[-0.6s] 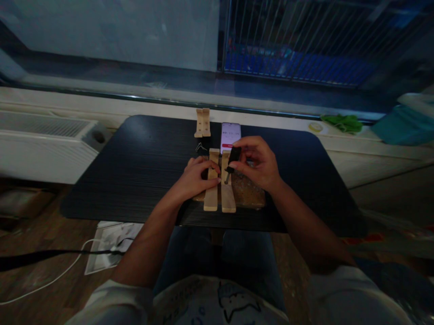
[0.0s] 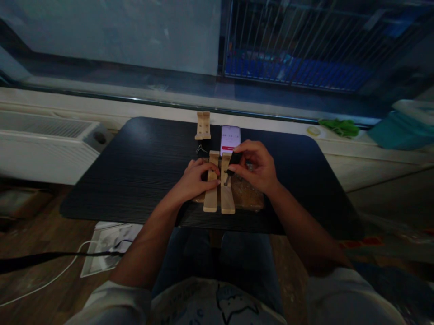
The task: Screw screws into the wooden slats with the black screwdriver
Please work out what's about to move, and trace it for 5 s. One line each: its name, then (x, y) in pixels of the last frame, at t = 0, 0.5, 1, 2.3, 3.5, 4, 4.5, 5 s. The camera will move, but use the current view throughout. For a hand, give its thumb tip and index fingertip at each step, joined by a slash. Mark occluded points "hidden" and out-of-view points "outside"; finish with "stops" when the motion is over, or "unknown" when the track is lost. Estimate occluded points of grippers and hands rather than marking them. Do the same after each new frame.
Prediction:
right hand: (228, 168)/(232, 152) (235, 167)/(233, 155) (230, 168)/(231, 153) (230, 167)/(229, 151) (236, 165)/(227, 153) (236, 163)/(231, 152) (231, 165)/(233, 150) (228, 167)/(234, 149)

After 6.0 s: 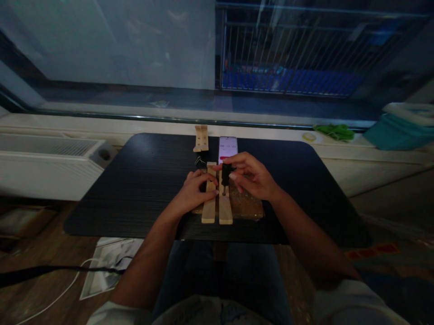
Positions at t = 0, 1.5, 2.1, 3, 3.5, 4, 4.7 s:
right hand: (229, 177)/(222, 164) (222, 179)/(221, 164) (228, 178)/(224, 164) (222, 181)/(222, 165) (230, 178)/(220, 166) (225, 180)/(221, 164) (222, 182)/(221, 167)

